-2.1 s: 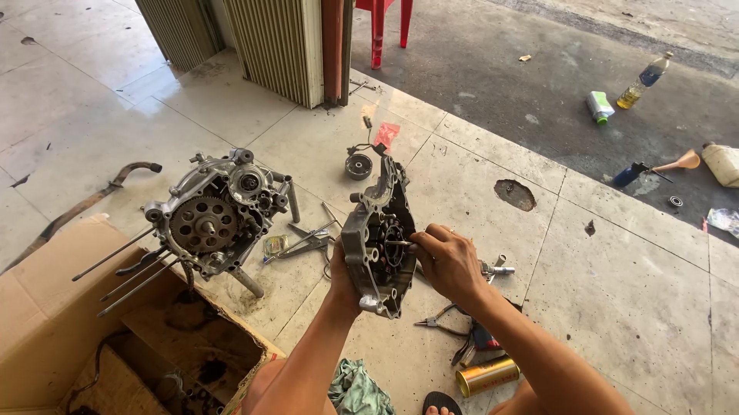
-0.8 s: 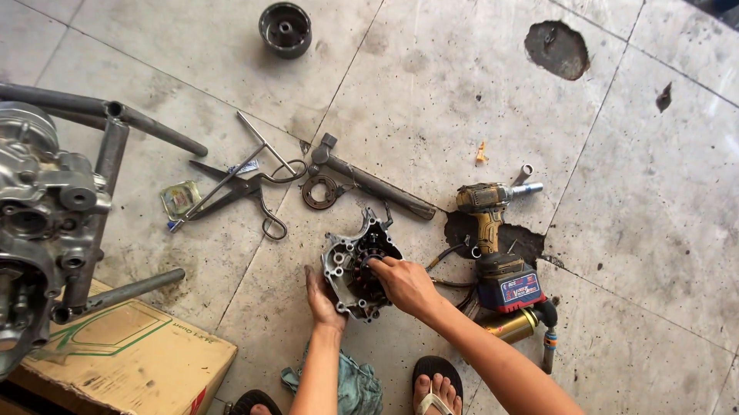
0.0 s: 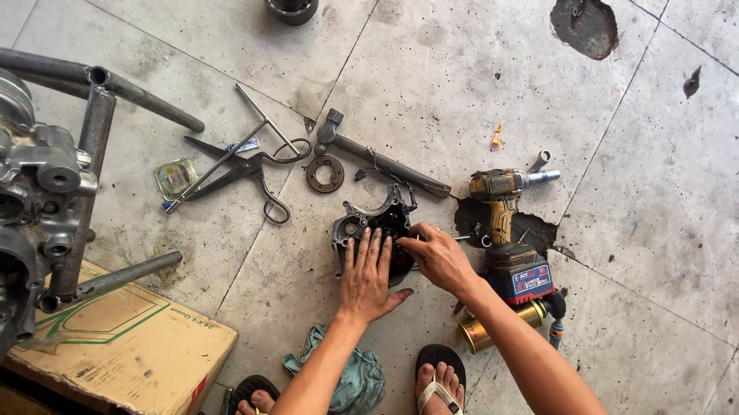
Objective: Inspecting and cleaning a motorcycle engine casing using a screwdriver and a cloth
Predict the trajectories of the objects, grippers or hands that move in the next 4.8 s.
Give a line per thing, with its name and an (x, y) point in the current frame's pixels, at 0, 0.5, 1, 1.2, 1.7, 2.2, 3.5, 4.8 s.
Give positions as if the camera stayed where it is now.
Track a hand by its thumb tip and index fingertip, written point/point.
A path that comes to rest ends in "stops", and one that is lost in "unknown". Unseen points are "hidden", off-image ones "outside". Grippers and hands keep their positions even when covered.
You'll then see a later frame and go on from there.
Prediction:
engine casing cover with stator and wire: (375, 240) (375, 244) (376, 245) (376, 244) (378, 243) (383, 246) (377, 244) (374, 268)
thin metal screwdriver tool: (403, 241) (403, 243) (411, 255) (413, 254) (407, 264) (421, 271) (410, 256) (432, 283)
left hand: (406, 289)/(387, 238) (390, 292)/(382, 239) (388, 294)/(386, 237) (388, 292)/(383, 236) (385, 288)/(386, 234) (385, 298)/(390, 241) (388, 290)/(392, 236) (344, 327)/(378, 269)
right hand: (409, 246)/(397, 241) (407, 248)/(396, 247) (413, 253)/(422, 256) (424, 250)/(437, 260) (415, 273)/(417, 289) (429, 273)/(440, 284) (417, 256)/(429, 258) (433, 282)/(448, 295)

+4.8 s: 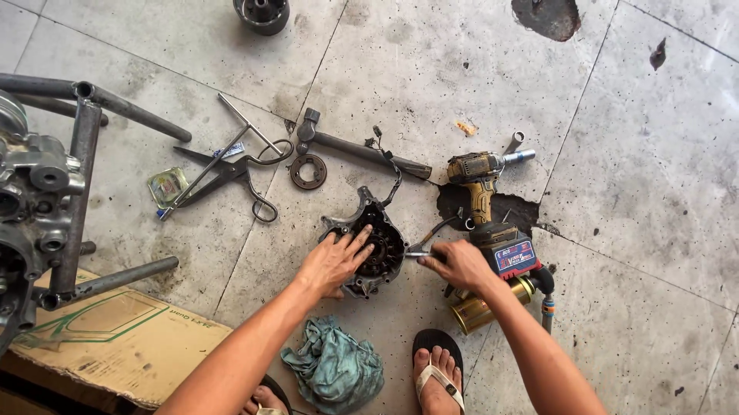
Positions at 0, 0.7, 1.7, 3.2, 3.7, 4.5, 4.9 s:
engine casing cover with stator and wire: (366, 246) (367, 238) (364, 236) (367, 226) stops
thin metal screwdriver tool: (420, 255) (400, 241) (392, 230) (397, 220) (398, 221) (398, 221) (403, 225)
left hand: (342, 301)/(370, 246) (386, 283)/(374, 236) (373, 286)/(377, 220) (381, 268)/(368, 206) (360, 269)/(378, 206) (360, 267)/(378, 206) (366, 268)/(379, 206)
right hand: (420, 254)/(437, 265) (410, 240)/(426, 248) (393, 226)/(414, 215) (406, 220)/(421, 220) (403, 218)/(420, 217) (400, 217)/(418, 214) (407, 223)/(423, 224)

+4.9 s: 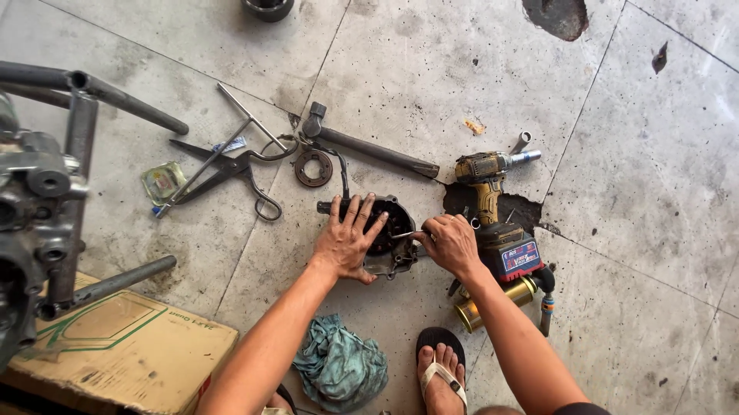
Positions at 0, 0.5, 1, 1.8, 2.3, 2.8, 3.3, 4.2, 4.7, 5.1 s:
engine casing cover with stator and wire: (373, 237) (377, 235) (373, 227) (371, 226) (374, 229) (379, 239) (375, 237) (370, 217) stops
thin metal screwdriver tool: (409, 235) (398, 200) (395, 230) (387, 220) (397, 228) (391, 232) (385, 220) (392, 224) stops
left hand: (370, 279)/(384, 216) (399, 271)/(371, 211) (409, 259)/(371, 226) (407, 256)/(367, 229) (406, 257)/(367, 232) (359, 232)/(337, 210) (353, 214)/(345, 208) (367, 228)/(373, 219) (379, 236)/(373, 215) (377, 257)/(382, 247)
right hand: (414, 234)/(429, 234) (408, 191)/(430, 207) (408, 229)/(420, 237) (391, 211)/(403, 202) (401, 225)/(413, 212) (398, 228)/(406, 218) (397, 211)/(403, 209) (407, 223)/(400, 219) (409, 213)/(421, 212) (408, 214)/(423, 217)

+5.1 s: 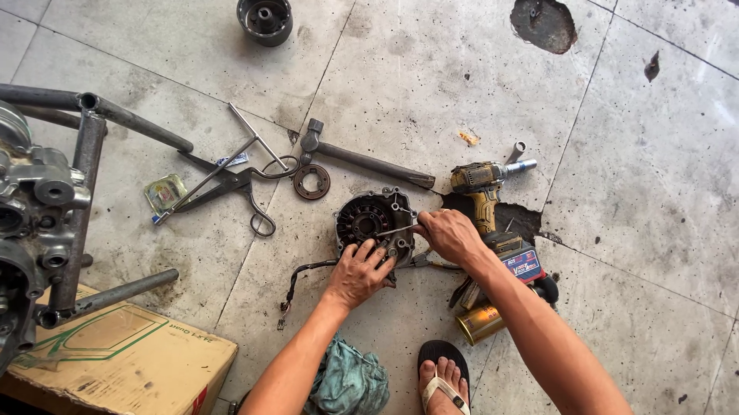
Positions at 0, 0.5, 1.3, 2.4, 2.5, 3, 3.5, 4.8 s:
thin metal screwdriver tool: (400, 231) (404, 236) (405, 250) (411, 246) (407, 245) (404, 235) (403, 228) (404, 234)
left hand: (385, 269)/(389, 258) (391, 270)/(391, 259) (388, 262)/(387, 263) (361, 288)/(374, 244) (370, 291)/(379, 239) (355, 271)/(375, 232) (365, 254)/(379, 223) (375, 233)/(381, 222)
right hand: (414, 226)/(429, 228) (418, 233)/(434, 234) (419, 258)/(427, 264) (427, 252)/(425, 253) (425, 251)/(424, 253) (420, 230)/(424, 235) (416, 224)/(426, 231) (419, 236)/(424, 245)

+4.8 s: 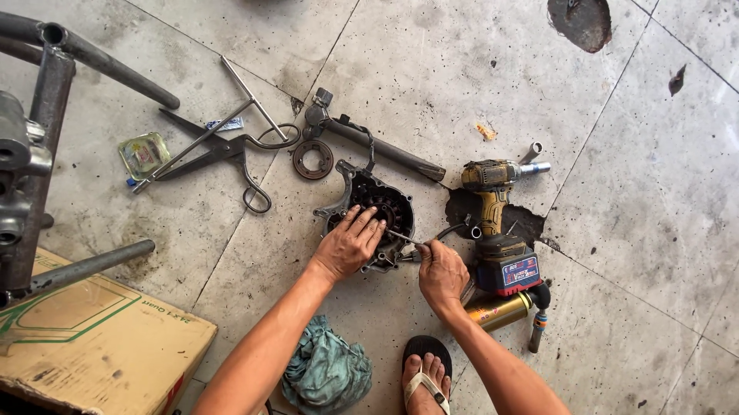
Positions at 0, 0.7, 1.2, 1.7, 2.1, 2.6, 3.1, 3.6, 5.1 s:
thin metal screwdriver tool: (405, 239) (401, 255) (413, 242) (411, 233) (410, 227) (412, 232) (410, 231) (408, 235) (389, 207)
left hand: (374, 234)/(382, 222) (374, 241)/(384, 229) (344, 256)/(368, 244) (378, 268)/(382, 234) (376, 248)/(385, 231) (396, 257)/(376, 214) (401, 247)/(375, 210) (402, 245)/(373, 210) (365, 215)/(365, 207)
right hand: (422, 244)/(425, 253) (412, 266)/(409, 282) (427, 248)/(434, 260) (430, 231)/(439, 243) (427, 222)/(440, 232) (427, 231)/(438, 243) (423, 234)/(431, 245) (423, 242)/(419, 256) (404, 201)/(415, 206)

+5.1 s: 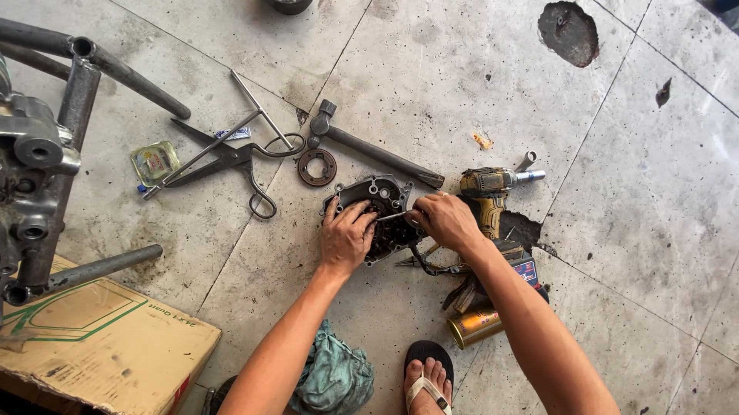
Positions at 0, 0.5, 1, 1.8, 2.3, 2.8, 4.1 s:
thin metal screwdriver tool: (395, 216) (395, 212) (399, 230) (400, 225) (404, 218) (401, 224) (425, 229)
left hand: (371, 223)/(371, 216) (374, 222)/(371, 214) (373, 224)/(372, 215) (351, 238)/(375, 209) (358, 240)/(377, 209) (357, 243)/(370, 208) (361, 269)/(368, 221)
right hand: (410, 209)/(420, 213) (408, 205)/(418, 210) (423, 248)/(422, 233) (426, 232)/(434, 243) (427, 219)/(435, 232) (427, 228)/(437, 240) (441, 232)/(430, 240)

